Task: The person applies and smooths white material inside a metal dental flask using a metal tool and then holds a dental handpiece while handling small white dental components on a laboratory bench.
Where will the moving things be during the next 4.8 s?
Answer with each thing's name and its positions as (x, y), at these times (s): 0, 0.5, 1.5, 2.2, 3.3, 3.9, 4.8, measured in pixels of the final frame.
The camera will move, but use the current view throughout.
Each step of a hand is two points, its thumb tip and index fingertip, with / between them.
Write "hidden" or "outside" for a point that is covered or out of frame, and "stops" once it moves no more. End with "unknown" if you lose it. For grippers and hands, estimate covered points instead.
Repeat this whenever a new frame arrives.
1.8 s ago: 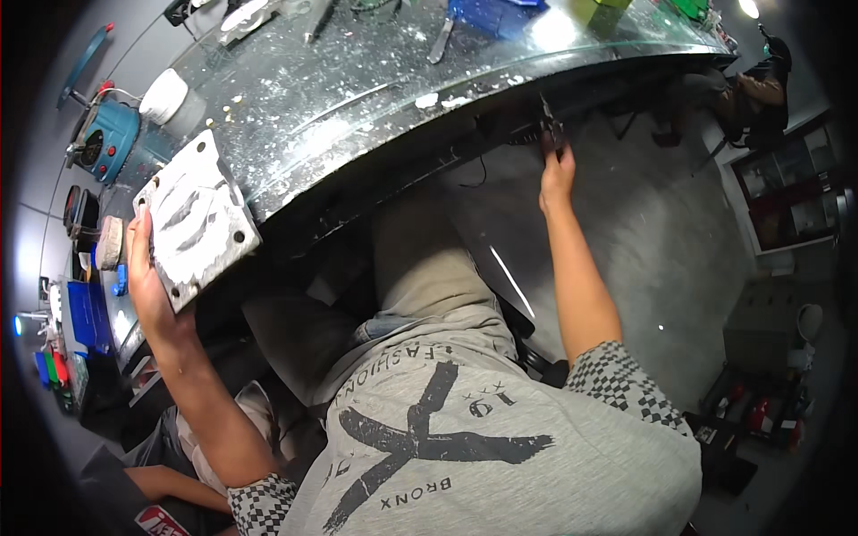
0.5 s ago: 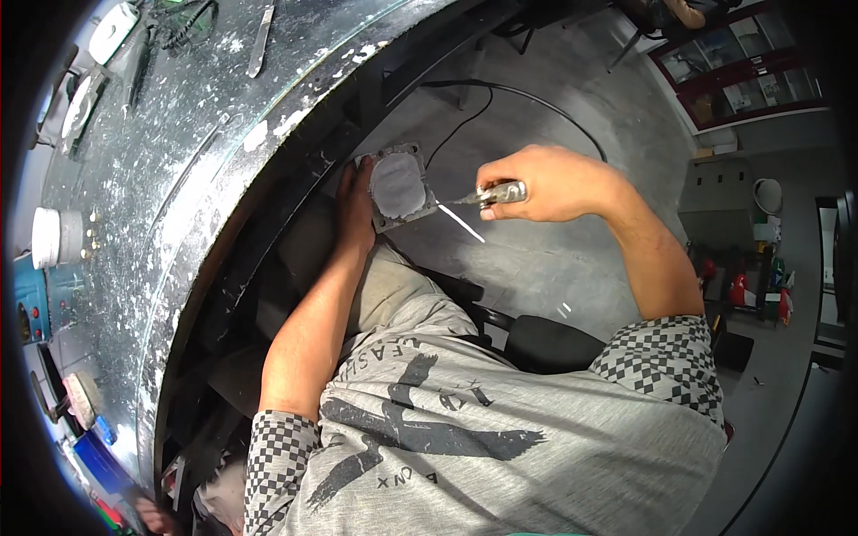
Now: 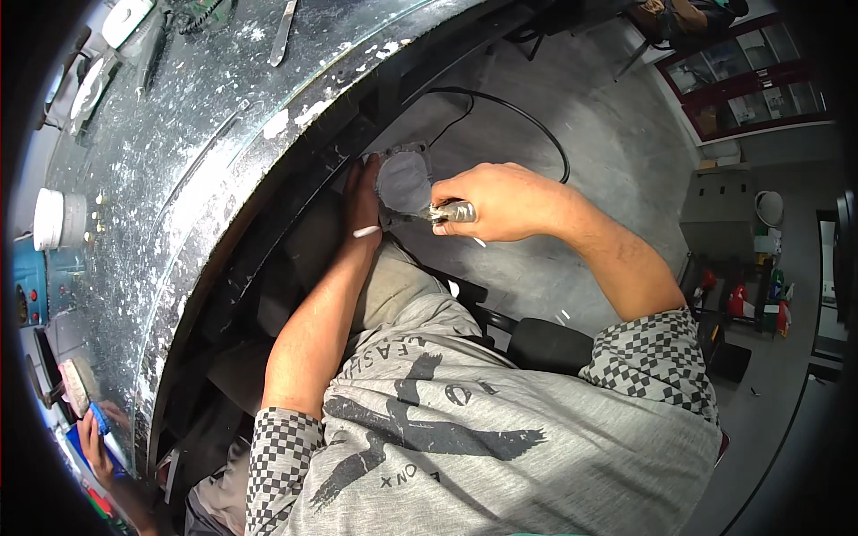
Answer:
metal dental flask with white plaster: (404, 184) (405, 184) (402, 183) (401, 180) (405, 186) (134, 426) (84, 339)
metal air blow gun with hose: (452, 213) (448, 172) (493, 186) (508, 224) (519, 165) (436, 122) (398, 152)
left hand: (372, 156)/(375, 149) (371, 158)/(375, 148) (365, 157)/(371, 148) (364, 156)/(371, 146) (376, 164)/(377, 154) (108, 467)/(101, 417) (52, 356)/(55, 332)
right hand: (441, 230)/(452, 215) (432, 190)/(440, 172) (477, 209)/(494, 199) (495, 253)/(496, 243) (508, 184)/(516, 177) (451, 131)/(442, 120) (380, 243)/(399, 215)

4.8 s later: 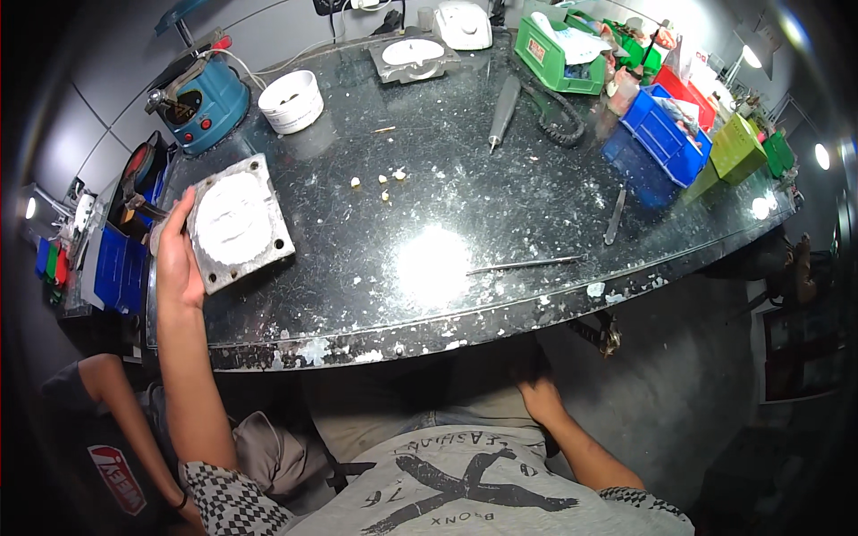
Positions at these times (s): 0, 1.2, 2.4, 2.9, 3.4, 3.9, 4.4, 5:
metal dental flask with white plaster: (236, 224) (255, 199) stops
gray dental handpiece: (504, 110) (504, 110) (477, 111) (473, 116) (495, 129) (500, 133) (498, 127) (513, 121)
small silver dental bur: (491, 150) (491, 150) (446, 63) (445, 62) hidden hidden hidden (441, 105)
small brass-colored dental bur: (385, 130) (385, 130) (385, 130) (385, 130) (385, 130) (385, 130) (388, 123) (504, 62)
left hand: (186, 190)/(207, 180) (314, 349)/(289, 256) (530, 135)/(529, 142) (535, 154)/(524, 162) (544, 155)/(524, 171) (543, 147)/(521, 172) (537, 143)/(520, 166) (533, 132)/(526, 158)
right hand: (518, 372)/(537, 359) (552, 229)/(552, 211) (465, 117)/(457, 100) (474, 126)/(448, 141) (453, 53)/(437, 72) (406, 119)/(408, 111) (402, 124)/(402, 114) (516, 34)/(503, 25)

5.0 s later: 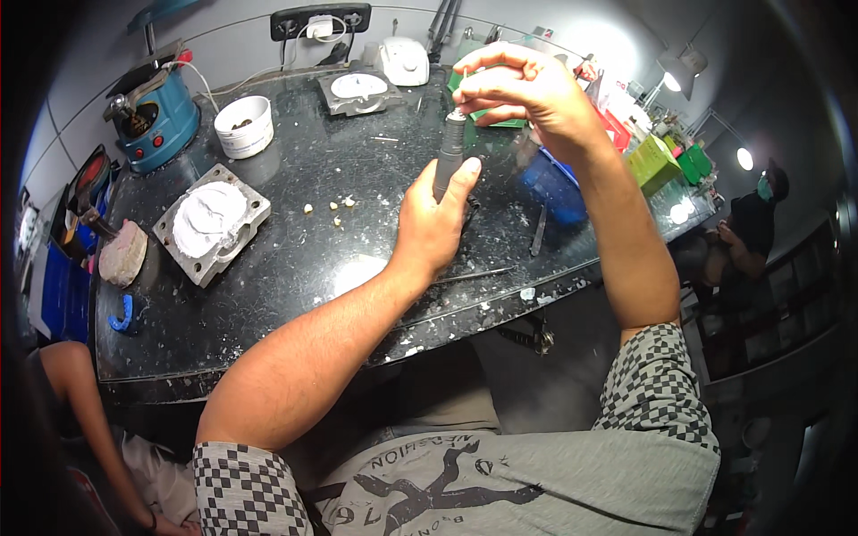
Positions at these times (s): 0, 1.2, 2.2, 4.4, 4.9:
gray dental handpiece: (450, 154) (453, 159) (452, 146) (495, 124) (472, 124)
thin metal sculpting tool: (469, 275) (469, 275) (531, 202) (534, 183) (534, 183)
right hand: (471, 82)/(458, 72) (463, 108)/(458, 106) (531, 208)/(534, 203) (418, 155)/(400, 144) (415, 111)/(415, 98)

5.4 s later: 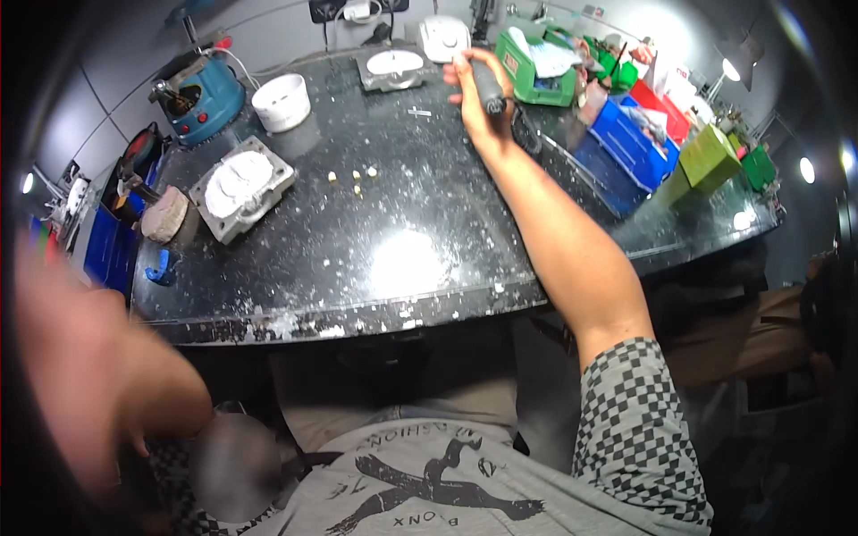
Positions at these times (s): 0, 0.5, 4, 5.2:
gray dental handpiece: (488, 90) (440, 133) (432, 137) (431, 138)
right hand: (460, 64)/(464, 56) (414, 121)/(417, 103) (409, 132)/(408, 117) (407, 137)/(408, 119)

